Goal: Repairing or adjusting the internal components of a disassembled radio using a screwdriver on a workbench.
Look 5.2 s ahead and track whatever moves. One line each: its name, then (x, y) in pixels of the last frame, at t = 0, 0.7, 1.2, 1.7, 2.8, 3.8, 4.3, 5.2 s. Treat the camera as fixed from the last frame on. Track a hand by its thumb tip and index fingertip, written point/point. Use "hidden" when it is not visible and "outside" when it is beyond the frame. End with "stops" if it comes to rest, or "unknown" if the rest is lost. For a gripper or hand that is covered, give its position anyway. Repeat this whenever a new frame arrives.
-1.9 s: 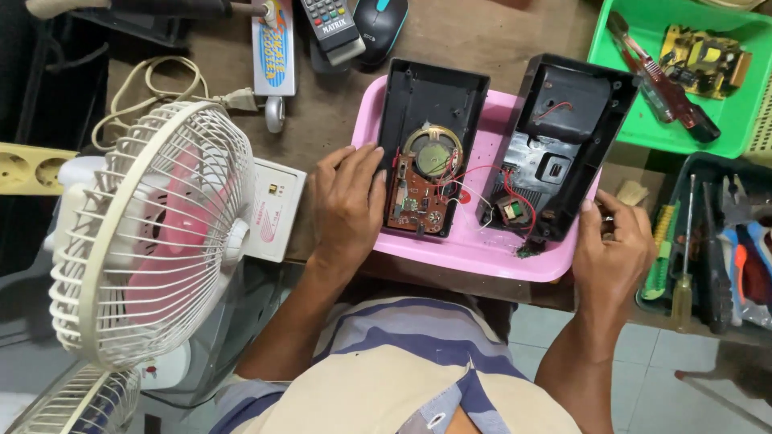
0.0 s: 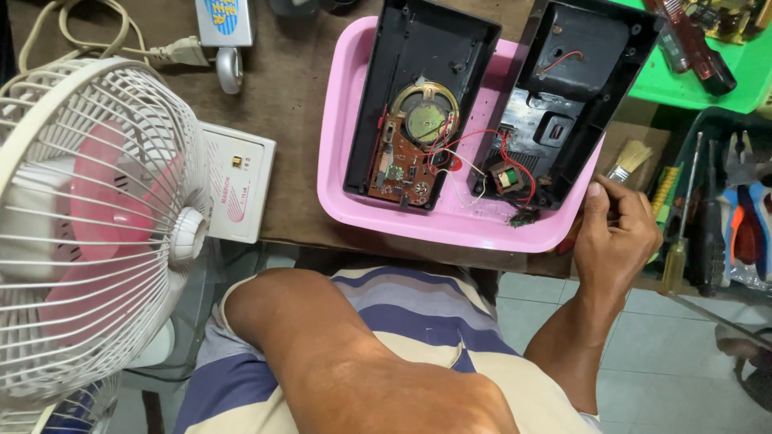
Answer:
clear-handled tester screwdriver with red shaft: (666, 39) (666, 39) (666, 39) (666, 39) (672, 26) (749, 38) (706, 200) (635, 232)
right hand: (597, 187)/(600, 178) (582, 195)/(589, 182) (579, 190)/(584, 184) (587, 183)/(590, 177) (662, 61)/(703, 51) (741, 73)/(760, 70) (746, 227)/(751, 212) (642, 215)/(623, 212)

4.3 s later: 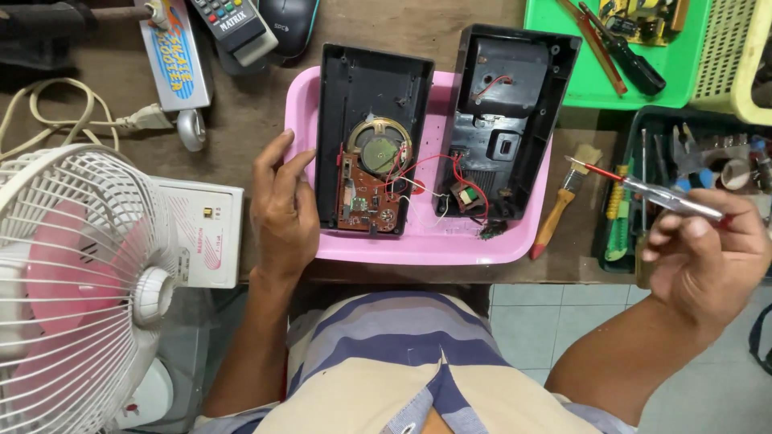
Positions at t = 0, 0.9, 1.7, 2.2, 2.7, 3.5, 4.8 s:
clear-handled tester screwdriver with red shaft: (651, 192) (590, 231) (516, 226) (517, 224) (578, 211) (562, 166) (536, 152)
left hand: (296, 175)/(310, 150) (335, 195)/(334, 178) (439, 221)/(436, 225) (438, 230)/(438, 227) (434, 227)/(430, 220) (301, 179)/(296, 156) (294, 178)/(298, 158)
right hand: (693, 212)/(697, 197) (594, 214)/(580, 213) (489, 223)/(495, 212) (495, 214)/(497, 212) (576, 197)/(566, 184) (646, 152)/(625, 136) (606, 139)/(592, 130)

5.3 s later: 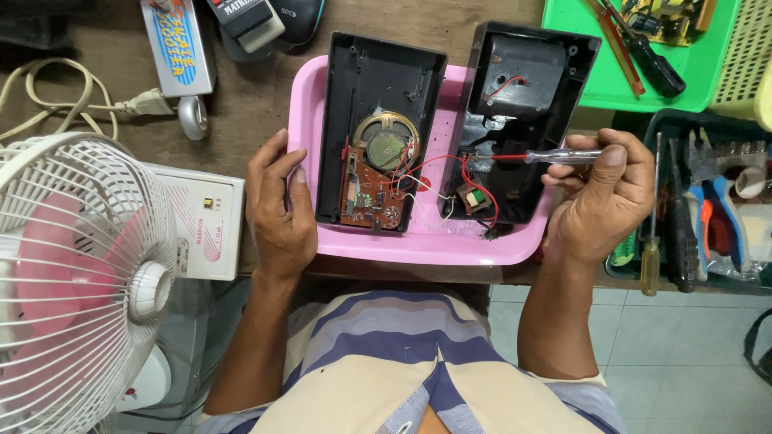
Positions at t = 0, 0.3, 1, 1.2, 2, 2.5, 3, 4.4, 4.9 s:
clear-handled tester screwdriver with red shaft: (546, 157) (546, 157) (548, 146) (550, 145) (533, 141) (526, 140) (526, 140) (570, 166) (585, 213)
right hand: (620, 146)/(605, 137) (619, 146)/(604, 136) (628, 135)/(612, 124) (632, 133)/(615, 122) (607, 119)/(595, 110) (595, 110)/(584, 102) (595, 113)/(585, 103) (624, 160)/(636, 147) (663, 209)/(666, 197)

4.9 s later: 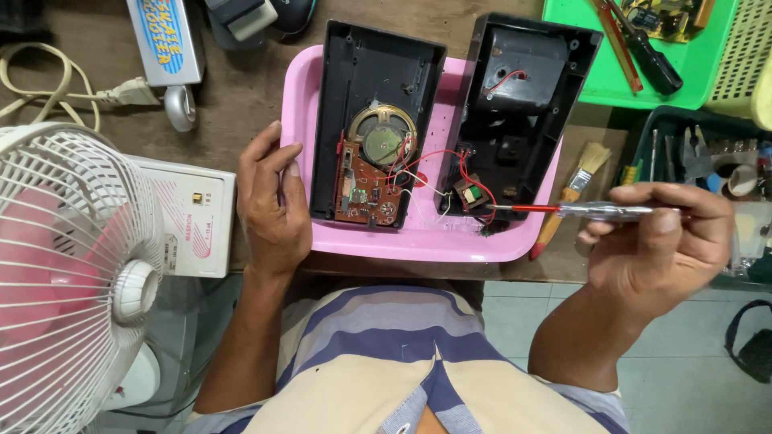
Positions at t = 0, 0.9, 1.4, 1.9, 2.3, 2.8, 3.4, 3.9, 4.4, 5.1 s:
clear-handled tester screwdriver with red shaft: (585, 211) (568, 227) (603, 202) (592, 188) (586, 188) (591, 184) (556, 176) (544, 175) stops
right hand: (664, 208)/(667, 196) (634, 231)/(634, 216) (670, 211)/(671, 204) (637, 203)/(639, 193) (636, 210)/(635, 192) (670, 217)/(646, 195) (641, 194)/(600, 185) (625, 189)/(587, 181) stops

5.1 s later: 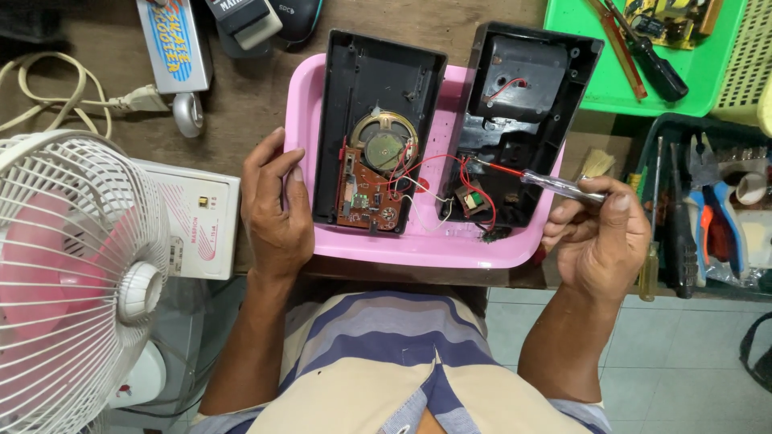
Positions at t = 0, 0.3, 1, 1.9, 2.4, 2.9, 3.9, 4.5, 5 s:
clear-handled tester screwdriver with red shaft: (543, 181) (547, 170) (554, 172) (583, 183) (576, 186) (581, 200) (646, 159) (601, 149) (584, 170)
left hand: (292, 170)/(300, 151) (292, 170)/(300, 152) (291, 175)/(298, 154) (301, 166)/(305, 144) (323, 157)/(323, 151) (347, 98)/(351, 86) (343, 62)/(346, 11) (343, 53)/(344, 18) (334, 48)/(346, 27)
right hand: (622, 196)/(588, 185) (633, 184)/(594, 172) (642, 190)/(600, 179) (600, 243)/(592, 218) (586, 245)/(577, 220) (583, 260)/(591, 227) (756, 173)/(696, 147) (675, 151)/(645, 140) (651, 161)/(625, 154)

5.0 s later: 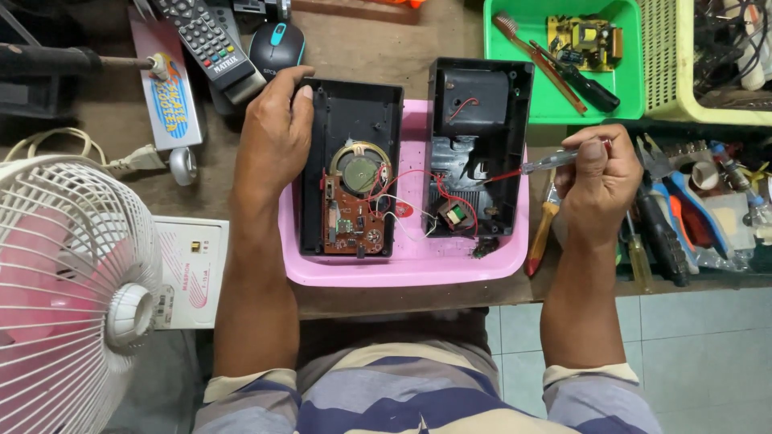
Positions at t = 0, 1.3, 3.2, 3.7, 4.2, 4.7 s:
clear-handled tester screwdriver with red shaft: (540, 164) (505, 185) (528, 174) (527, 174) (526, 168) (511, 169)
right hand: (592, 141)/(572, 145) (541, 168)/(529, 168) (571, 158)/(546, 162) (569, 160)/(545, 162) (569, 163)/(552, 159) (558, 170)/(538, 162)

